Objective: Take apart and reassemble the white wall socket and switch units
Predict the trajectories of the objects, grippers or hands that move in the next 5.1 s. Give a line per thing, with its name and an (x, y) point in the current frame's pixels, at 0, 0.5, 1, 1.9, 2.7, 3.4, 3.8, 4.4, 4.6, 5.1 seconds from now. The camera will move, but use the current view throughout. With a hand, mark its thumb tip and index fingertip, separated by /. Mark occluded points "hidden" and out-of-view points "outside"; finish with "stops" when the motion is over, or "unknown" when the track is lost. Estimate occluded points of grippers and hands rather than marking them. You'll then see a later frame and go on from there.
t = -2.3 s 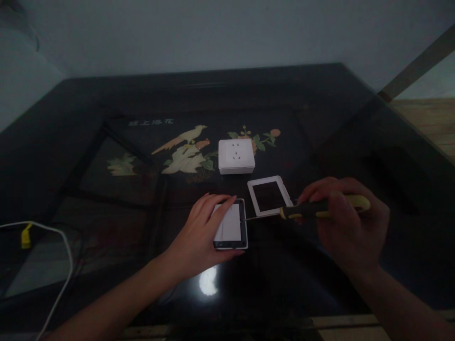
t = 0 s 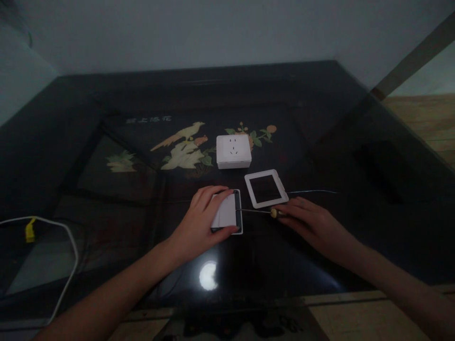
yellow and black screwdriver: (279, 214) (274, 222) (282, 209) (276, 213) (278, 229) (277, 223) (271, 241) (278, 232) (279, 227) (275, 220)
left hand: (234, 224)/(236, 192) (234, 223)/(235, 192) (233, 224)/(235, 193) (235, 225)/(235, 192) (234, 233)/(239, 198) (235, 235)/(240, 197) (235, 232)/(239, 192) (235, 227)/(239, 191) stops
right hand: (282, 217)/(271, 211) (278, 223)/(270, 227) (290, 208)/(279, 201) (278, 211)/(271, 216) (276, 226)/(274, 236) (278, 222)/(270, 221) (273, 243)/(264, 245) (284, 236)/(275, 225) (284, 230)/(275, 218) (289, 221)/(272, 213)

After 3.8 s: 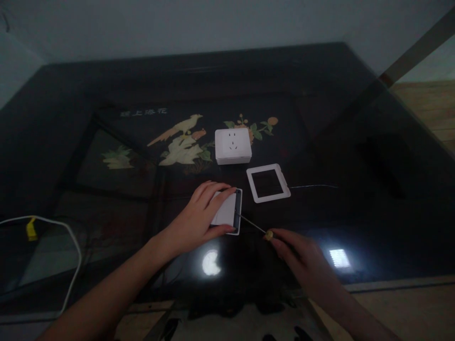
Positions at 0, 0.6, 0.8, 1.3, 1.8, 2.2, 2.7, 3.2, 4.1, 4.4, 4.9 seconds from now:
yellow and black screwdriver: (271, 237) (278, 229) (279, 224) (275, 218) (267, 220) (281, 221) (296, 214) (290, 208) (272, 207) (267, 202) (263, 200)
white switch box with dark inner plate: (225, 211) (225, 209) (224, 210) (224, 208) (224, 210) (227, 212) (221, 223) stops
white switch rocker cover: (227, 209) (226, 208) (227, 208) (226, 207) (226, 208) (228, 210) (222, 182) (230, 177) stops
left hand: (234, 229)/(238, 190) (235, 224)/(238, 189) (234, 224)/(237, 189) (235, 223)/(238, 188) (236, 226)/(237, 189) (234, 227)/(235, 192) (230, 191)/(226, 171) (234, 186)/(231, 164) (227, 245)/(225, 199) (224, 239)/(225, 201) (224, 239)/(225, 201)
right hand: (273, 239)/(263, 241) (284, 233)/(275, 221) (284, 227)/(275, 215) (290, 220)/(272, 211) (268, 220)/(261, 221) (282, 223)/(274, 218) (296, 217)/(285, 209) (295, 218)/(292, 204) (276, 198)/(289, 200) (271, 192)/(281, 191) (272, 190)/(277, 190)

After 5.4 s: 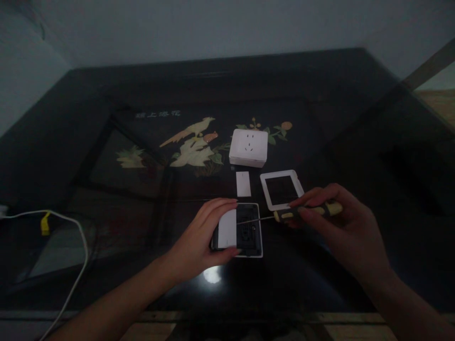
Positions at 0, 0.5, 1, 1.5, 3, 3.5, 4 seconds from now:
yellow and black screwdriver: (290, 215) (283, 226) (297, 220) (316, 202) (265, 215) (270, 232) hidden
white switch rocker cover: (227, 228) (228, 230) (210, 183) (228, 180) (225, 183) stops
left hand: (236, 247)/(239, 207) (236, 249)/(239, 207) (223, 199)/(217, 170) (229, 190)/(229, 167) (223, 212)/(236, 203) stops
right hand: (298, 208)/(310, 209) (292, 217)/(298, 220) (311, 213)/(311, 213) (340, 205)/(351, 194) (237, 227)/(242, 205) (259, 228)/(232, 226) unknown

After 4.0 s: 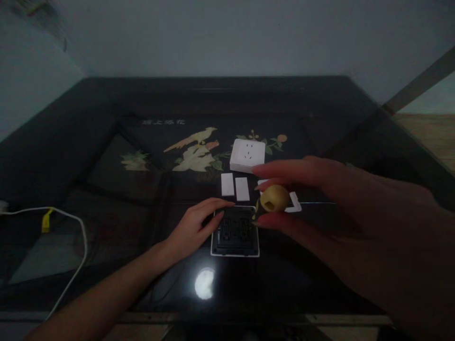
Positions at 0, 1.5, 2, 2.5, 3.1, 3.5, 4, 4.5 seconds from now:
yellow and black screwdriver: hidden (260, 212) (266, 209) (267, 209) (269, 209) (264, 205) (266, 206) (269, 217)

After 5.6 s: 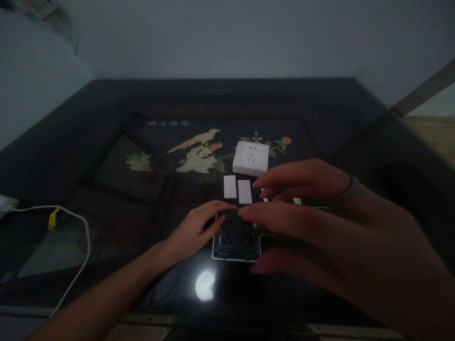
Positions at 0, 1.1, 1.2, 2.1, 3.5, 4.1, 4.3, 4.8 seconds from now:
yellow and black screwdriver: (267, 216) (270, 214) (270, 214) hidden (269, 220) (267, 184) (242, 191) (191, 195)
white switch box with dark inner plate: (237, 235) (237, 235) (237, 235) (238, 234) (238, 234) (238, 250) (238, 250) (238, 236)
left hand: (225, 216)/(237, 209) (224, 217)/(237, 209) (224, 217)/(237, 209) (224, 217)/(238, 210) (224, 218)/(237, 210) (217, 201)/(228, 189) (232, 193)/(235, 164) (202, 173)/(207, 150)

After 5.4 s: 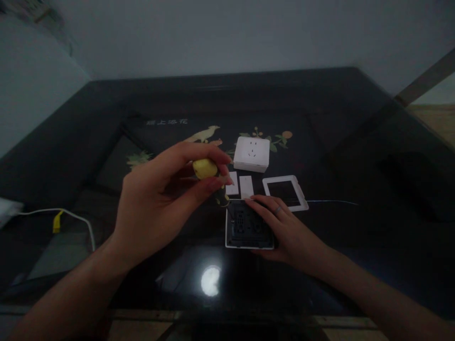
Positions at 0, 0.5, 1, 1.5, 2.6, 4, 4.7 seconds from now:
yellow and black screwdriver: (217, 187) (220, 190) (230, 210) (225, 198) (224, 193) (227, 192) (230, 189)
left hand: (229, 180)/(232, 162) (230, 189)/(242, 168) (238, 214)/(256, 197) (223, 198)/(253, 166) (227, 198)/(241, 175) (224, 198)/(247, 167) (232, 210)/(254, 162)
right hand: (256, 243)/(242, 201) (255, 244)/(242, 201) (254, 244)/(244, 202) (255, 245)/(245, 202) (251, 262)/(244, 199) (252, 248)/(244, 201) (252, 248)/(245, 201)

